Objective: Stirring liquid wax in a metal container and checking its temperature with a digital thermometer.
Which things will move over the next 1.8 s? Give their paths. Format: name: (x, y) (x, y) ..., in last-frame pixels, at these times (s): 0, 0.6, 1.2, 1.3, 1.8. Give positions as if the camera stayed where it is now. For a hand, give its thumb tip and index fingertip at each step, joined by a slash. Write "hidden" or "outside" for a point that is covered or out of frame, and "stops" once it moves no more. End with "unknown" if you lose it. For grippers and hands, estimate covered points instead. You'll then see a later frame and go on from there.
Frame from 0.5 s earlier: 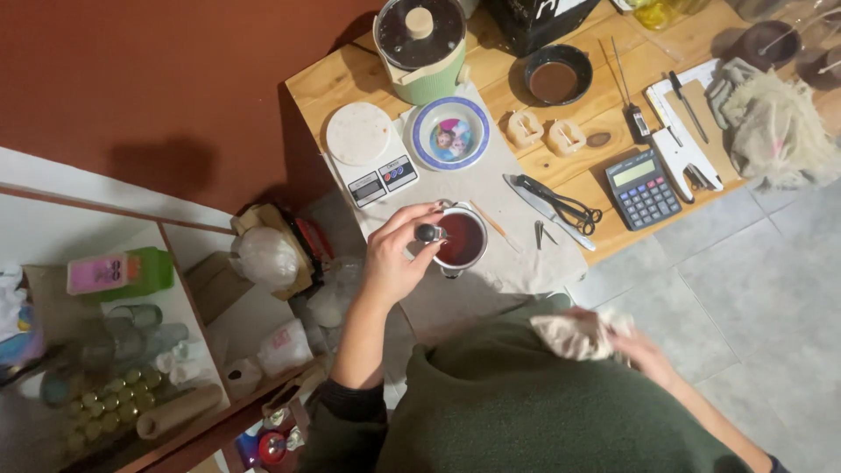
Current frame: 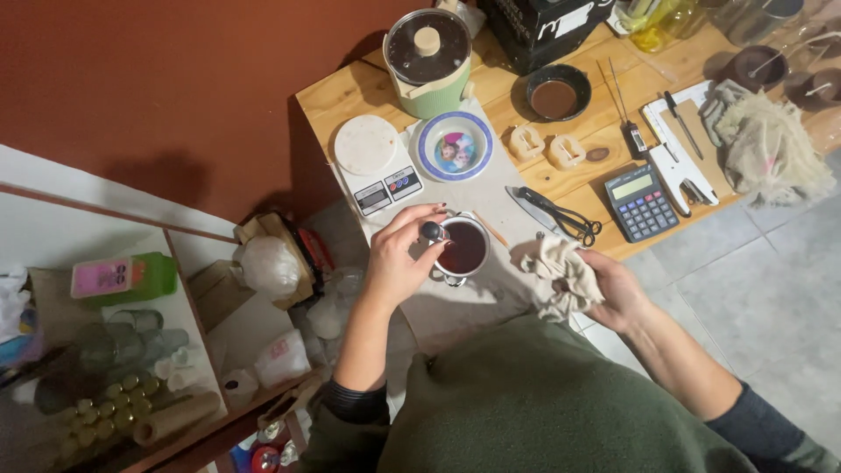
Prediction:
digital probe thermometer with round black head: (434, 234) (428, 214) (410, 228) (409, 232) (424, 231)
small crumpled beige cloth: (561, 277) (460, 236) (530, 236) (568, 220) (521, 248)
left hand: (444, 242)/(445, 218) (446, 226)/(436, 200) (427, 235)/(417, 210) (425, 236)/(417, 212) (438, 242)/(433, 216)
right hand: (576, 249)/(550, 251) (466, 253)/(460, 226) (548, 221)/(543, 217) (579, 207)/(571, 205) (531, 241)/(537, 230)

